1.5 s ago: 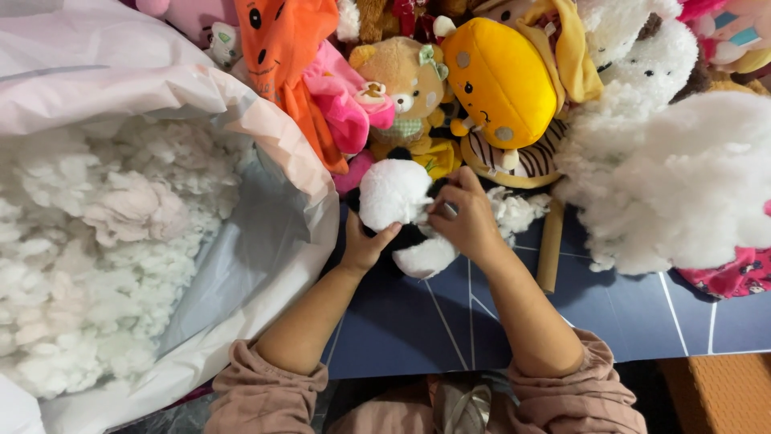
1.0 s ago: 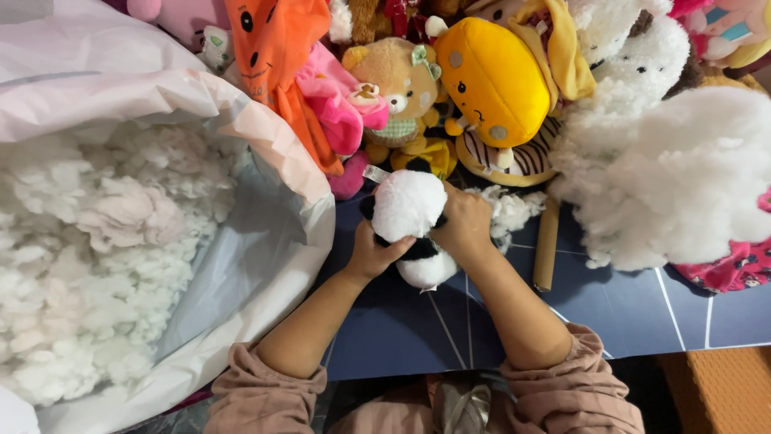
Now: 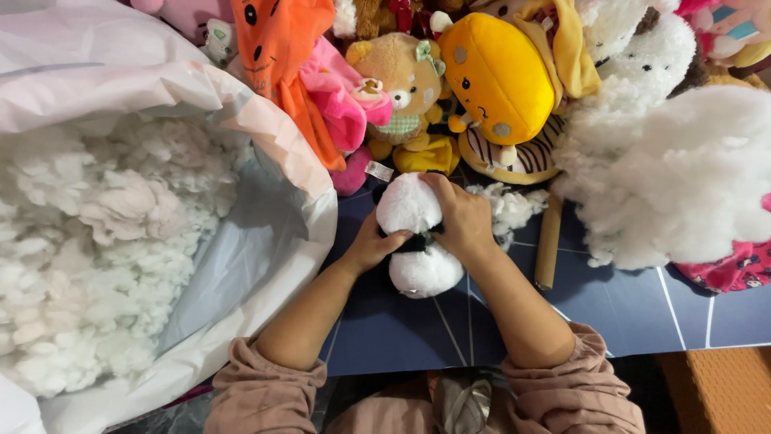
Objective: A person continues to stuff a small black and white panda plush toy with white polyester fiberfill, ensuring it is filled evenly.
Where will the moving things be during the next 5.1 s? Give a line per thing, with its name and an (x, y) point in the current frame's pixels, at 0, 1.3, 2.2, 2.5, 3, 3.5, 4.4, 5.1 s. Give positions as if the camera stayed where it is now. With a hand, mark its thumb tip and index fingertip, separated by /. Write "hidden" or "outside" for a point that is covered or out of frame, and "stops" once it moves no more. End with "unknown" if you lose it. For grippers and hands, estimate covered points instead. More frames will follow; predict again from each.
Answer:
black and white panda plush: (417, 234) (413, 226) (414, 229) (415, 230) (421, 237) (422, 235) (395, 204) (397, 202)
small clump of white fiberfill: (512, 210) (512, 210) (512, 210) (512, 210) (512, 210) (512, 210) (512, 210) (494, 187)
left hand: (409, 232)/(402, 206) (398, 218)/(391, 199) (398, 227)/(393, 203) (400, 228)/(394, 200) (413, 239)/(408, 215) (415, 244)/(405, 210) (394, 197)/(370, 179) (394, 195)/(365, 176)
right hand: (432, 221)/(420, 178) (430, 226)/(412, 165) (428, 229)/(409, 166) (425, 232)/(410, 174) (420, 211)/(418, 182) (431, 226)/(420, 177) (487, 167)/(489, 149) (505, 196)/(508, 164)

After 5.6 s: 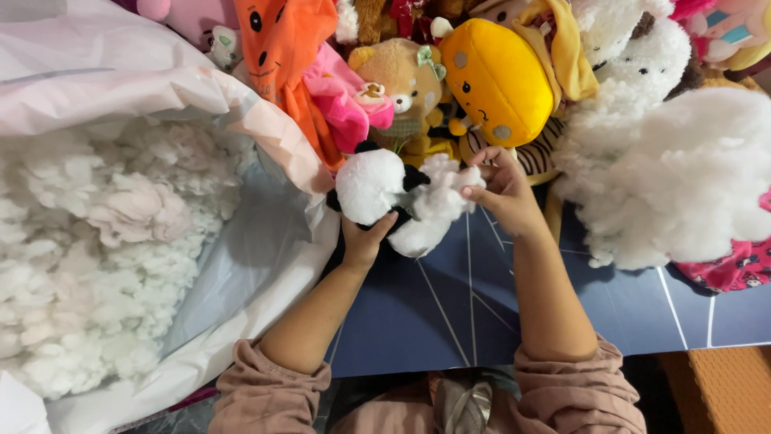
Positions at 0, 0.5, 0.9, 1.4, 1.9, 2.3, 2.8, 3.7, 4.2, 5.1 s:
small clump of white fiberfill: (446, 189) (421, 186) (454, 173) (414, 213) (407, 208) (419, 215) (421, 203) (409, 198) (401, 196) hidden
left hand: (398, 216)/(368, 185) (400, 213)/(361, 182) (401, 218)/(365, 183) (404, 220)/(369, 183) (403, 213)/(357, 182) (409, 226)/(356, 185) (409, 227)/(366, 185) (409, 222)/(366, 185) (401, 217)/(360, 189) (385, 214)/(355, 184)
right hand: (461, 190)/(470, 164) (400, 220)/(414, 166) (477, 185)/(468, 145) (435, 213)/(412, 184) (419, 212)/(410, 195) (432, 216)/(425, 197) (437, 203)/(429, 191) (414, 228)/(421, 229) (414, 200)/(417, 196) (397, 230)/(392, 204)

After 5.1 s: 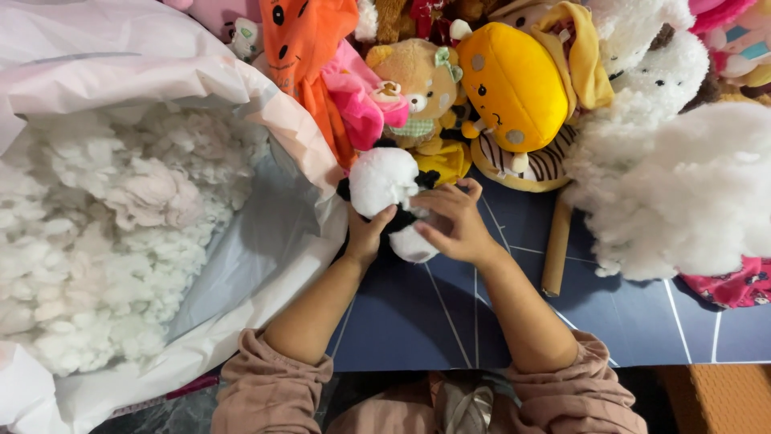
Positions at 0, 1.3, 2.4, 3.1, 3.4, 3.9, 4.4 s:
black and white panda plush: (396, 204) (420, 226) (424, 225) (425, 230) (419, 219) (421, 221) (429, 228)
left hand: (398, 212)/(369, 182) (425, 239)/(412, 195) (430, 234)/(402, 192) (431, 247)/(413, 203) (425, 222)/(398, 193) (430, 229)/(403, 189) (430, 245)/(397, 186)
right hand: (411, 228)/(407, 203) (422, 232)/(431, 174) (438, 228)/(441, 159) (441, 221)/(443, 169) (439, 211)/(459, 181) (435, 217)/(445, 168) (442, 215)/(451, 172)

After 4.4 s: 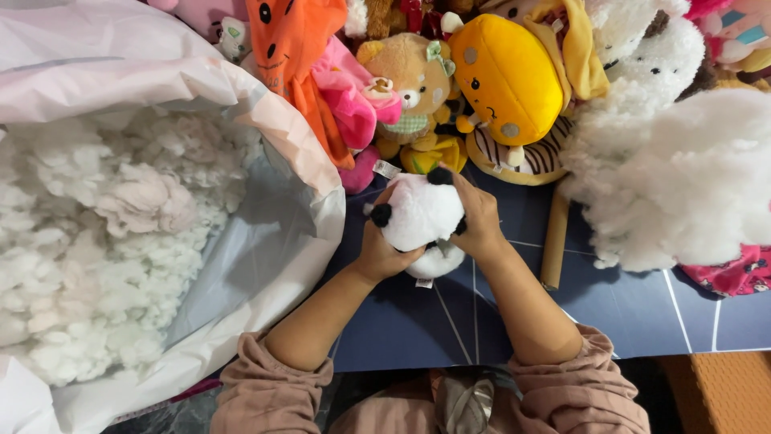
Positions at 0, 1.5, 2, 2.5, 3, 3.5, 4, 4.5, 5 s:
black and white panda plush: (423, 222) (418, 195) (431, 213) (434, 210) (450, 191) (456, 190) (469, 183) (466, 170) (461, 177)
left hand: (425, 239)/(390, 180) (435, 249)/(378, 181) (426, 223)/(409, 190) (422, 213)/(413, 190) (425, 215)/(399, 181) (421, 208)/(400, 184) (415, 207)/(400, 190) (433, 225)/(418, 202) (430, 233)/(408, 178)
right hand: (436, 208)/(444, 164) (400, 227)/(453, 143) (441, 213)/(468, 133) (477, 250)/(500, 185) (507, 278)/(529, 215) (514, 279)/(534, 224) (471, 183)/(492, 134) (468, 179)/(492, 135) (456, 166)/(493, 139)

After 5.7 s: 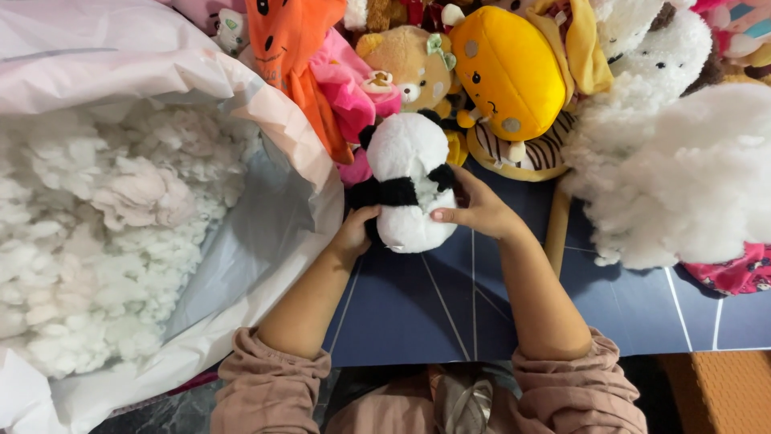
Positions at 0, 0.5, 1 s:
black and white panda plush: (408, 183) (403, 179) (430, 183)
left hand: (386, 207)/(386, 187) (401, 200)/(382, 180) (368, 225)/(391, 169)
right hand: (428, 219)/(431, 166) (424, 200)/(445, 150) (479, 162)/(477, 157)

